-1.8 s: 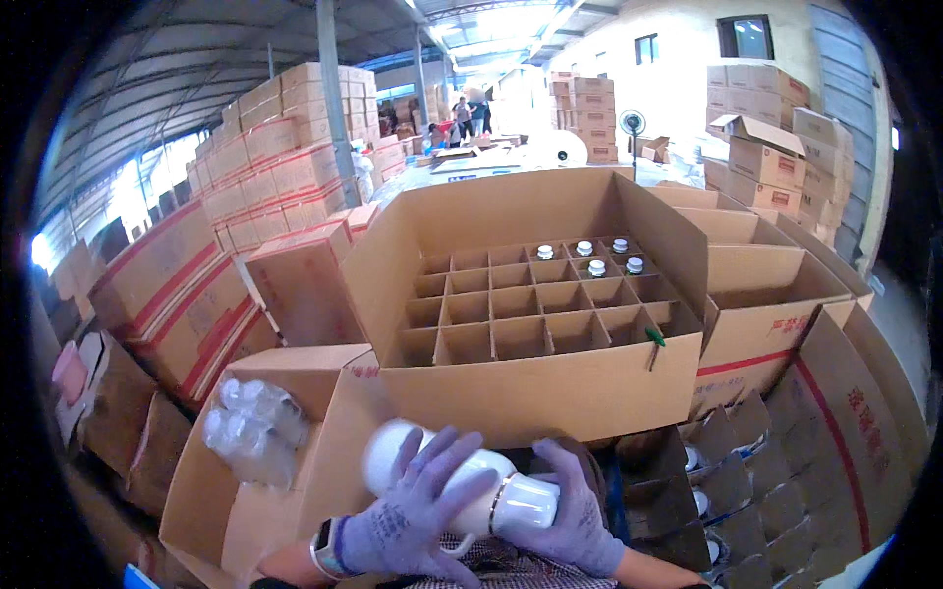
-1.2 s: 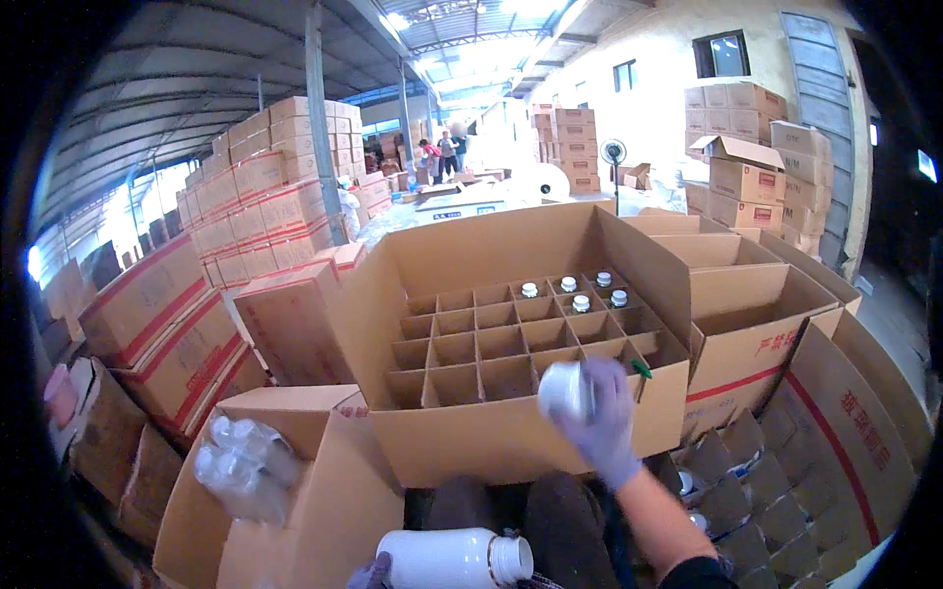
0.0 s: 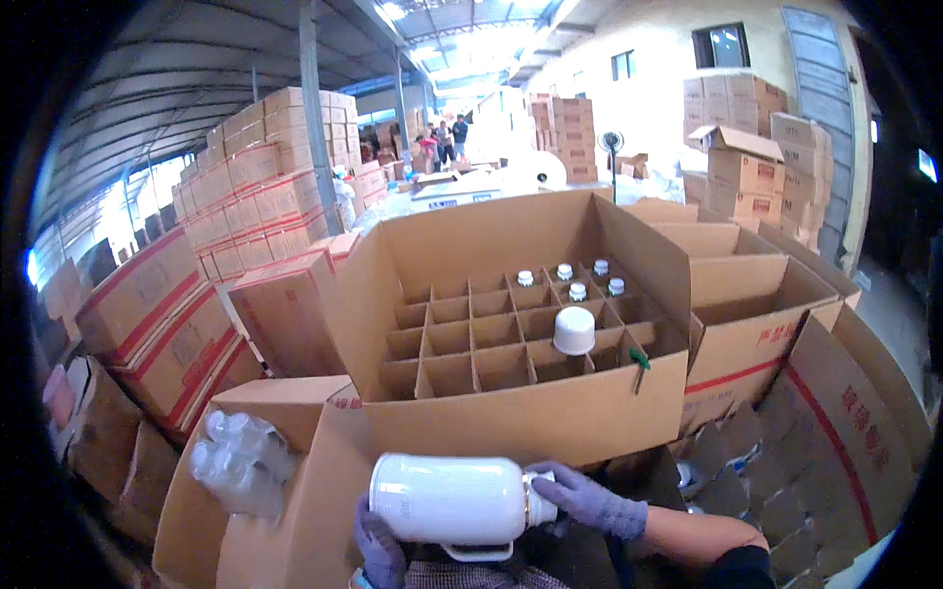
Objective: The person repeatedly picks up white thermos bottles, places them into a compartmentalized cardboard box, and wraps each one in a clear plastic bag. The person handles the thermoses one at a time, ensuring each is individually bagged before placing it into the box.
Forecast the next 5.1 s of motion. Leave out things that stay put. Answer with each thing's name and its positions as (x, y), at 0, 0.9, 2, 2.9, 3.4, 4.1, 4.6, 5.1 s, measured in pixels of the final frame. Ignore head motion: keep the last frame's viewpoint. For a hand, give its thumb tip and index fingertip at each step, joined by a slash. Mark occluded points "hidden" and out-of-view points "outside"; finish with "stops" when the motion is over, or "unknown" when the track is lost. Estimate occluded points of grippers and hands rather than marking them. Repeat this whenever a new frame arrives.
white thermos body with handle: (449, 501) (501, 502) (524, 521) (507, 523) (448, 556) (425, 551) (409, 505) (408, 500)
white thermos cup cap: (575, 330) (575, 330) (575, 330) (575, 330) (575, 330) (575, 330) (535, 396) (473, 485)
white ring-shaped thermos base: (376, 489) hidden (438, 372) stops
silver glass liner with white stopper: (526, 280) (518, 281) (451, 550) (440, 533) (512, 545) (490, 537) (449, 471) hidden
left hand: (376, 512)/(383, 486) (528, 281)/(506, 274) (478, 571)/(455, 514) (459, 549)/(437, 508) (489, 572)/(476, 511) (486, 575)/(462, 507) (362, 525)/(380, 510) (366, 525)/(373, 507)
right hand: (533, 483)/(527, 476) (552, 510)/(563, 473) (588, 466)/(581, 446) (579, 486)/(557, 488) (485, 575)/(485, 508) (463, 563)/(459, 512) (546, 329)/(536, 293) (476, 511)/(451, 471)

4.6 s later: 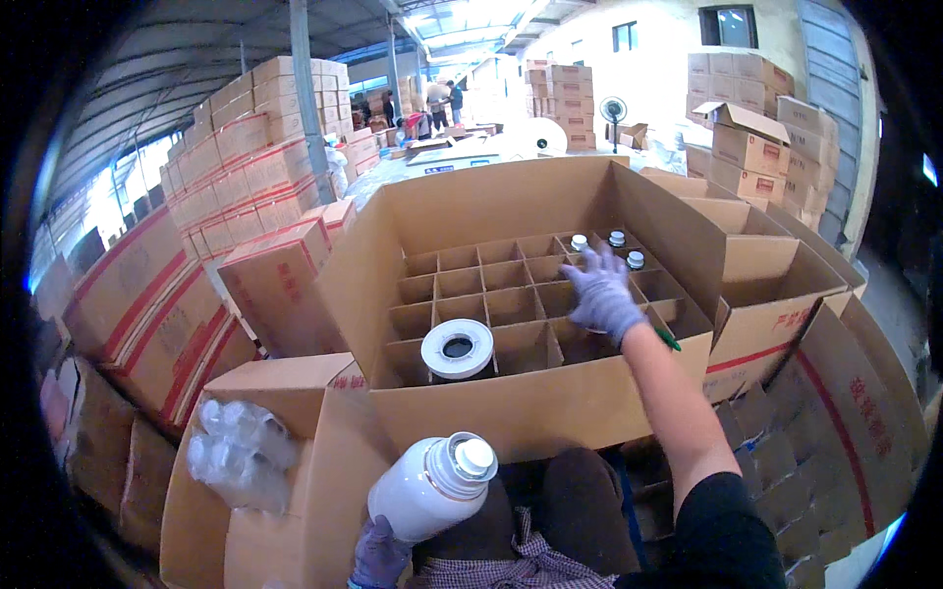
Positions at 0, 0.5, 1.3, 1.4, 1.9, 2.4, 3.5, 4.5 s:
white thermos body with handle: (424, 490) (430, 492) (481, 476) (481, 477) (537, 523) (528, 511) stops
white thermos cup cap: (569, 379) (511, 479) (576, 501) (569, 506) hidden hidden (540, 567) hidden
white ring-shaped thermos base: (457, 348) (457, 348) (457, 348) (457, 348) (464, 344) (454, 420) (532, 412) (508, 397)
left hand: (379, 518)/(395, 498) (386, 521)/(391, 499) (437, 510)/(430, 483) (435, 497)/(431, 470) (563, 489)/(554, 460) (423, 435)/(450, 418) (547, 479)/(533, 419) (514, 431)/(507, 406)
right hand: (575, 302)/(566, 263) (511, 505)/(485, 463) (583, 511)/(582, 477) (587, 511)/(600, 463) (471, 370)/(468, 345) (469, 418)/(472, 360) (521, 424)/(513, 394) (518, 414)/(530, 366)

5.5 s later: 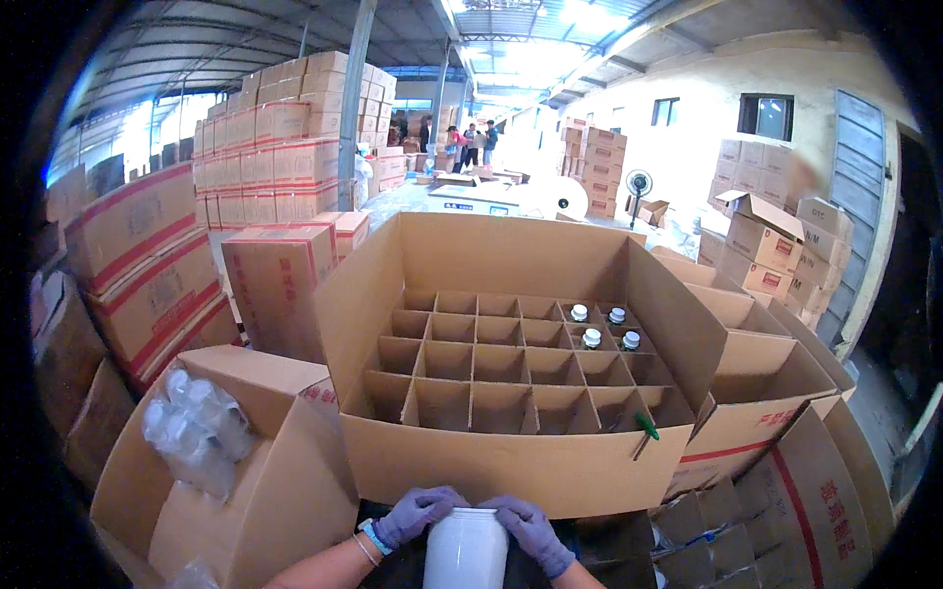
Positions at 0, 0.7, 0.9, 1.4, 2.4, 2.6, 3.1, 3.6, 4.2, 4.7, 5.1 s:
white thermos body with handle: (467, 554) (461, 563) (460, 565) (439, 566) outside outside outside outside (481, 586) outside outside
white ring-shaped thermos base: (471, 509) (464, 518) (460, 521) (442, 519) (548, 550) (541, 555) (519, 569) (492, 585) (499, 543) outside outside
small green-handled tool: (647, 428) (647, 428) (647, 428) (647, 428) (647, 428) (647, 428) (647, 428) (647, 428) (649, 434) outside outside
left hand: (453, 510)/(466, 510) (439, 527)/(453, 521) (431, 536)/(450, 532) (388, 501)/(394, 501) outside/(494, 567) (462, 588)/(480, 561) outside/(455, 559) outside/(451, 573) outside/(455, 553) outside/(471, 584) outside/(485, 579)
right hand: (496, 514)/(482, 510) (491, 523)/(475, 522) (492, 527)/(471, 530) (494, 538)/(474, 524) (510, 533)/(496, 540) outside/(465, 539) outside/(456, 549) outside/(457, 557) (646, 407)/(655, 399) outside outside

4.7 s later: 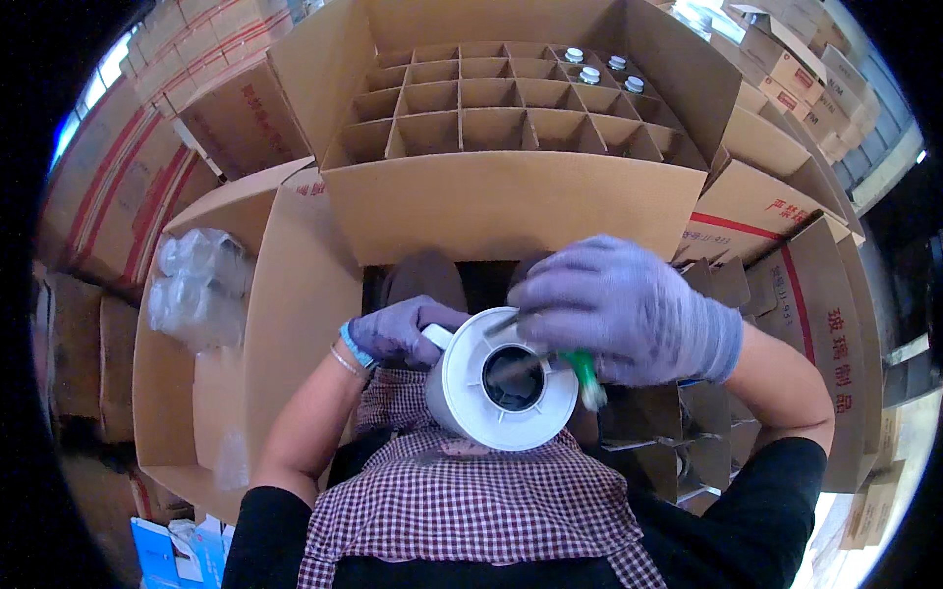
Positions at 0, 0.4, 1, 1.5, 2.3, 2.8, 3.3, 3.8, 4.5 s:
white thermos body with handle: (469, 392) (477, 398) (470, 394) (510, 314) (486, 295) stops
white ring-shaped thermos base: (510, 378) (515, 383) (519, 385) (534, 262) hidden hidden hidden hidden hidden
small green-handled tool: (579, 368) (530, 339) (582, 416) (532, 213) (661, 166) (653, 153) stops
clear plastic bag: hidden hidden hidden (187, 307) (188, 281) (209, 260) (200, 270) (219, 49) (467, 82)
left hand: (436, 366)/(480, 337) (452, 354)/(495, 333) (455, 369)/(486, 333) (479, 337)/(458, 290) (197, 256)/(185, 258) (173, 225)/(176, 232) (185, 250)/(180, 258) (117, 98)/(146, 43) (385, 158)/(385, 144)
right hand: (565, 357)/(548, 332) (591, 380)/(556, 373) (563, 388)/(563, 370) (528, 238)/(554, 236) (662, 158)/(677, 153) (455, 297)/(375, 262) (595, 260)/(570, 228) (370, 246)/(353, 148) (499, 130)/(511, 117)

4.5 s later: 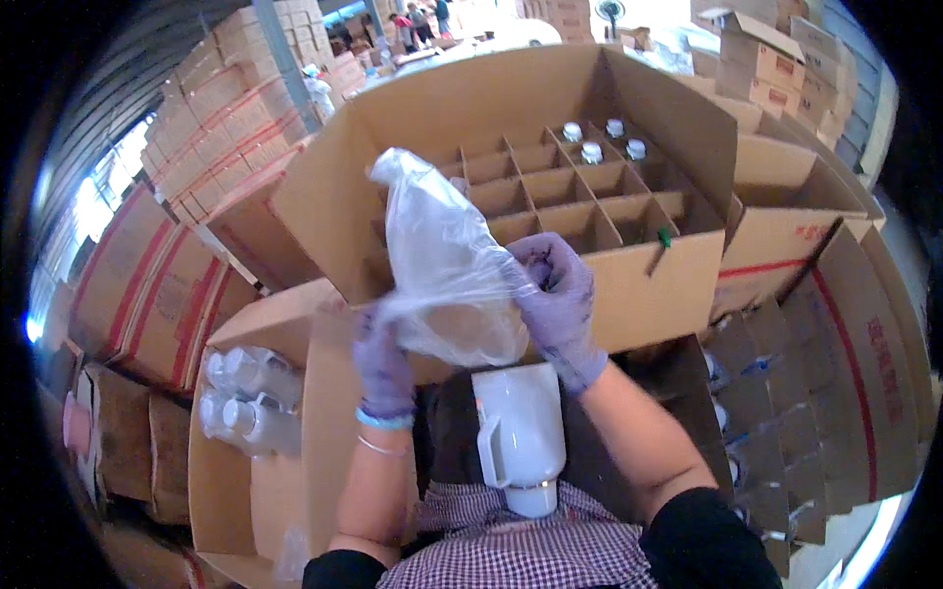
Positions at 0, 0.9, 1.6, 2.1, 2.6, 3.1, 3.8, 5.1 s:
white thermos body with handle: (520, 427) (539, 411) (599, 401) (675, 372) (663, 374) (637, 374) (646, 368) (646, 368)
white thermos cup cap: (532, 499) (529, 495) (647, 428) (699, 389) hidden hidden (643, 368) (643, 368)
clear plastic bag: (446, 272) (537, 386) (613, 393) (674, 372) (662, 374) (637, 373) (646, 366) (646, 366)
white thermos body with handle: (265, 427) (265, 427) (265, 427) (265, 427) (245, 418) (265, 439) (497, 491) (399, 391)
white thermos cup cap: (236, 415) (236, 415) (236, 415) (236, 415) (222, 407) (235, 426) (517, 454) (573, 188)
left hand: (397, 316)/(395, 299) (513, 452)/(504, 433) (629, 496)/(627, 490) (481, 460)/(494, 428) (261, 405)/(250, 391) (252, 421)/(227, 413) (489, 509)/(478, 415) (323, 436)/(337, 401)
right hand: (498, 278)/(506, 259) (551, 511)/(550, 474) (586, 466)/(623, 432) (680, 388)/(716, 378) (669, 353)/(690, 341) (632, 370)/(628, 364) (506, 490)/(513, 404) (478, 367)/(464, 328)

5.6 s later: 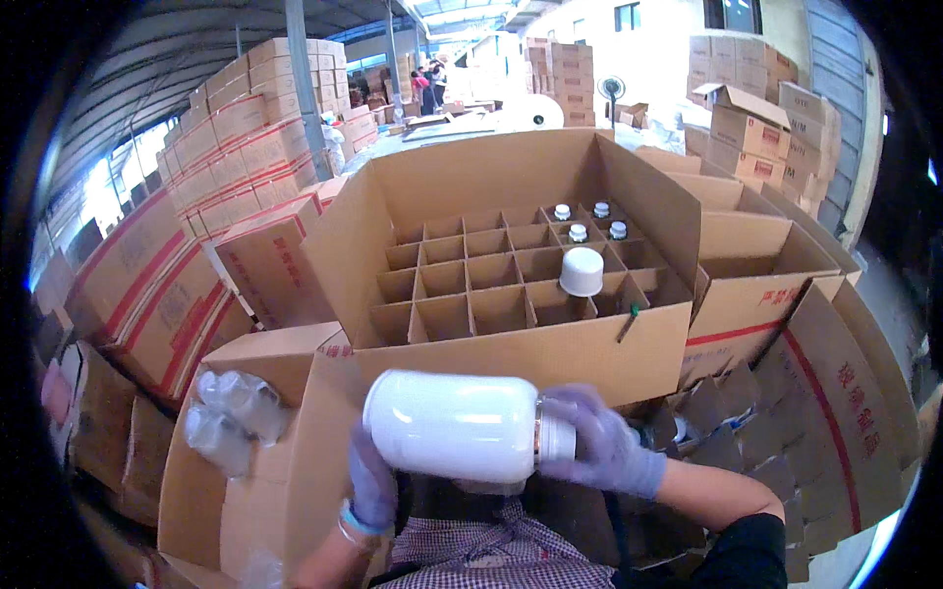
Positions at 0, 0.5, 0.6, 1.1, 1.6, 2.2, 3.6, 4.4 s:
white thermos body with handle: (454, 427) (562, 444) (544, 453) (526, 437) (608, 452) (511, 488) (452, 509) (384, 418)
white ring-shaped thermos base: (371, 417) (441, 307) stops
silver glass liner with white stopper: (578, 234) (578, 234) (578, 234) (568, 226) (464, 355) (456, 508) (583, 467) (454, 380)
left hand: (363, 433)/(388, 412) (479, 275)/(453, 262) (529, 229)/(506, 217) (575, 227)/(561, 213) (456, 368)/(440, 285) (461, 532)/(449, 493) (465, 524)/(468, 475) (344, 447)/(364, 429)
right hand: (543, 452)/(532, 416) (599, 486)/(627, 443) (594, 482)/(611, 447) (576, 485)/(595, 444) (678, 422)/(677, 403) (573, 427)/(570, 420) (566, 470)/(555, 455) (587, 289)/(583, 252)

